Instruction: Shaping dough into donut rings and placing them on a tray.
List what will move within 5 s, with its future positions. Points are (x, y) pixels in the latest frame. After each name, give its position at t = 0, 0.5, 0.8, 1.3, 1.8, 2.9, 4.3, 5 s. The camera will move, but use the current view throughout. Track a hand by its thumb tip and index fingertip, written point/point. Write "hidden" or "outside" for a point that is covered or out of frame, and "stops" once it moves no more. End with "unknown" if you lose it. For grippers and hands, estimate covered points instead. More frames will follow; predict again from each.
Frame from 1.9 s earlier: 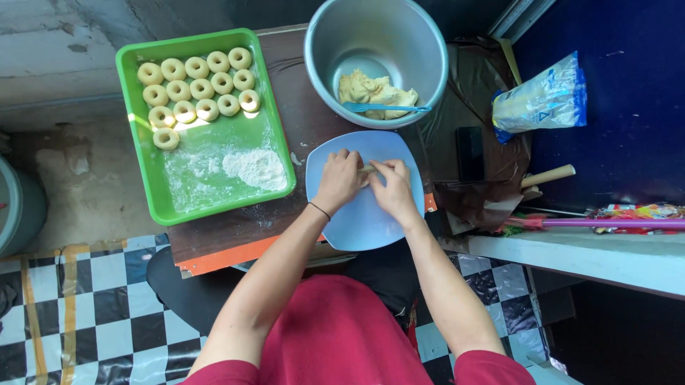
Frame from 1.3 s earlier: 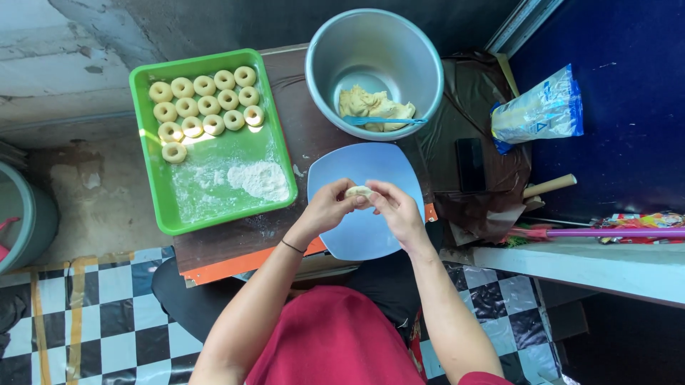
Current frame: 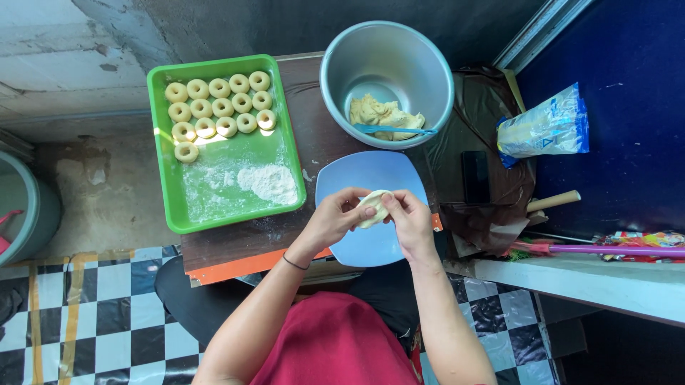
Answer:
left hand: (375, 210)/(372, 196) (374, 221)/(368, 214) (374, 211)/(369, 193) (373, 213)/(368, 211) (374, 218)/(367, 214) (373, 210)/(368, 213) (362, 220)/(362, 203) (374, 201)/(370, 204)
right hand: (384, 195)/(381, 199) (385, 201)/(385, 203) (370, 211)/(368, 212) (377, 203)/(375, 203) (383, 198)/(383, 204) (381, 203)/(377, 210) (374, 196)/(374, 189) (378, 219)/(379, 203)

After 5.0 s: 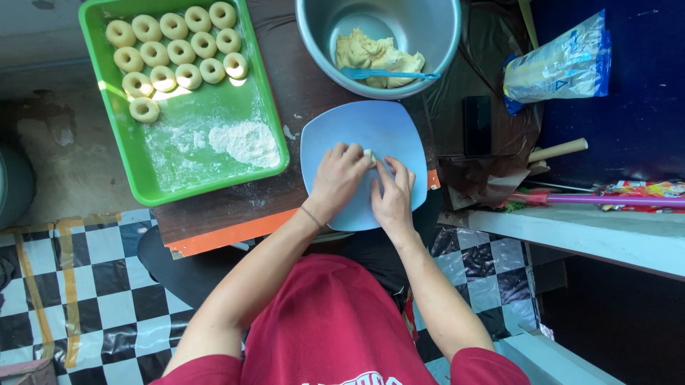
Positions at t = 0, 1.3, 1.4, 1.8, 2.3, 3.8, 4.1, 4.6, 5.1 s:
small piece of dough: (368, 158) (364, 154) (366, 154) (363, 154) (364, 151) (365, 159) (365, 167) (376, 175) (372, 183)
left hand: (369, 161)/(364, 164) (364, 149)/(364, 141) (365, 148)/(362, 142) (357, 151)/(361, 152) (360, 149)/(359, 147) (343, 167)/(345, 153) (361, 169)/(362, 155) (373, 182)/(372, 161) (370, 192)/(372, 173)
right hand: (373, 179)/(374, 160) (367, 165)/(372, 157) (367, 164)/(372, 156) (362, 149)/(363, 146) (366, 153)/(366, 143) (368, 158)/(369, 152) (366, 180)/(371, 158) (389, 178)/(389, 155) (382, 192)/(384, 159)

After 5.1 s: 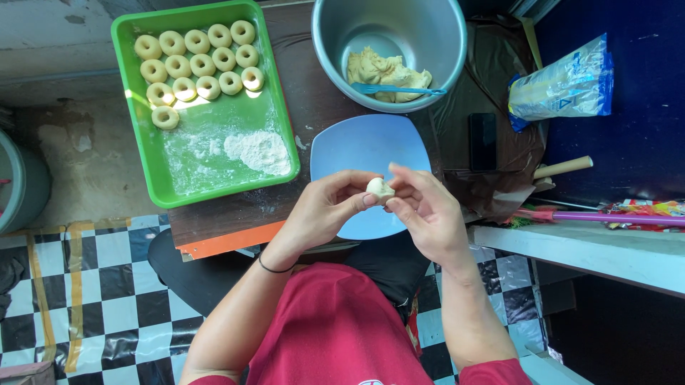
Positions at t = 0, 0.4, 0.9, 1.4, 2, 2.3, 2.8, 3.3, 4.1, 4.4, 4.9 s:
small piece of dough: (379, 190) (377, 189) (381, 193) (381, 192) (376, 190) (370, 191) (372, 184) (363, 179) (374, 168) (370, 166) (366, 169)
left hand: (377, 198)/(378, 181) (376, 195)/(379, 179) (384, 203)/(387, 177) (385, 202)/(391, 174) (379, 196)/(382, 177) (379, 196)/(377, 182) (375, 196)/(375, 175) (364, 188)/(367, 163) (325, 198)/(311, 172) (321, 195)/(310, 173) (320, 196)/(310, 175)
right hand: (388, 199)/(391, 167) (389, 194)/(387, 177) (391, 199)/(396, 180) (391, 197)/(395, 185) (391, 188)/(391, 184) (376, 200)/(379, 185) (380, 186)/(384, 174) (382, 179)/(380, 166) (369, 171)/(364, 158) (372, 167)/(375, 142) (363, 180)/(361, 159)

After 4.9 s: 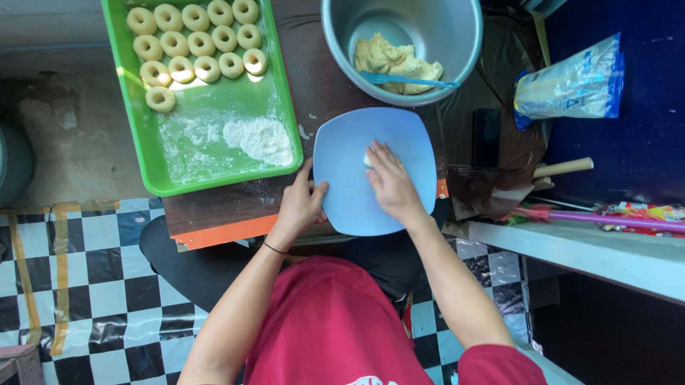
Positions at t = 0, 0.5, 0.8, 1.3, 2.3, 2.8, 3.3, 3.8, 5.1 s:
small piece of dough: (371, 159) (376, 172) (368, 180) (371, 188) (386, 168) (383, 174) (380, 179) (393, 178) (383, 182)
left hand: (324, 185)/(313, 163) (326, 192)/(315, 178) (374, 184)/(369, 174) (371, 185)/(367, 188) (390, 164)/(383, 173) (385, 147)/(368, 169) (372, 145)/(365, 166) (405, 172)/(389, 172) (382, 160)/(374, 179)
right hand: (368, 170)/(366, 149) (366, 182)/(370, 161) (361, 199)/(374, 155) (380, 191)/(379, 186) (408, 166)/(389, 182) (393, 161)/(387, 186) (399, 155)/(389, 183) (435, 147)/(409, 156) (400, 155)/(392, 174)

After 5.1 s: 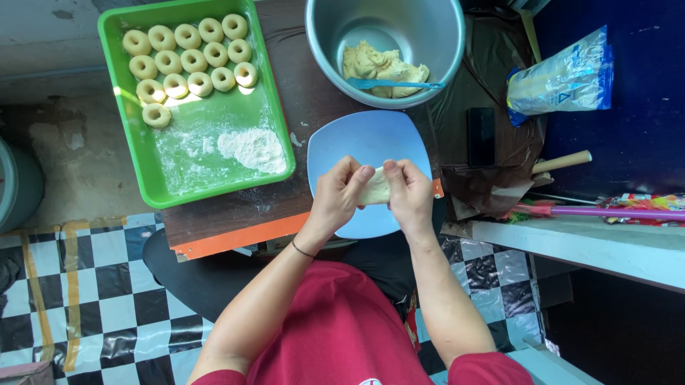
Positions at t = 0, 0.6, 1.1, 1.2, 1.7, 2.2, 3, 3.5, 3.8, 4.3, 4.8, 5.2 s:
small piece of dough: (375, 187) (375, 179) (374, 181) (370, 180) (366, 165) stops
left hand: (371, 166)/(366, 185) (378, 192)/(374, 160) (365, 188)/(361, 171) (364, 178)/(364, 169) (360, 173)/(370, 159) (355, 161)/(348, 155) (365, 197)/(366, 169) (359, 193)/(362, 166) (357, 183)/(364, 164) (356, 188)/(359, 170) (365, 187)/(361, 167) (348, 183)/(351, 170)
right hand: (389, 160)/(383, 179) (376, 181)/(380, 175) (386, 173)/(385, 166) (386, 170)/(380, 165) (371, 177)/(368, 158) (370, 171)/(376, 159) (379, 183)/(372, 156) (386, 164)/(376, 147) (370, 161)/(367, 152) (364, 170)/(360, 160) (365, 165)/(364, 154) (358, 173)/(364, 153)

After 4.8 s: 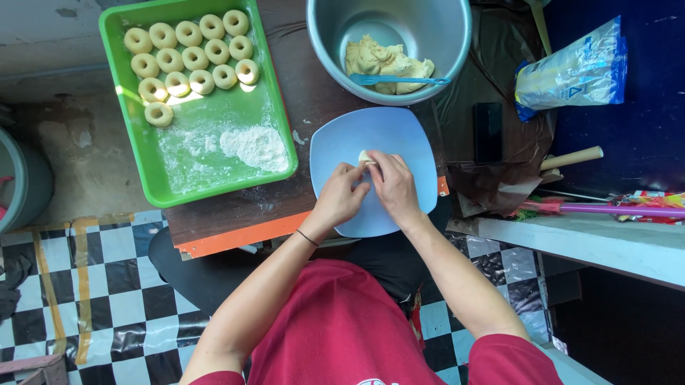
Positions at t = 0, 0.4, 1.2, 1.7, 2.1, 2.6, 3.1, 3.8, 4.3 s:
left hand: (367, 186)/(364, 166) (350, 182)/(353, 169) (333, 195)/(311, 166) (328, 193)/(310, 168) (331, 195)/(315, 169) (330, 194)/(319, 176) (330, 194)/(319, 181) stops
right hand: (368, 165)/(367, 153) (360, 172)/(367, 152) (373, 172)/(370, 149) (346, 180)/(348, 155) (351, 170)/(354, 148) (337, 181)/(337, 158) (342, 190)/(336, 167) (361, 149)/(361, 131) (342, 167)/(340, 151)

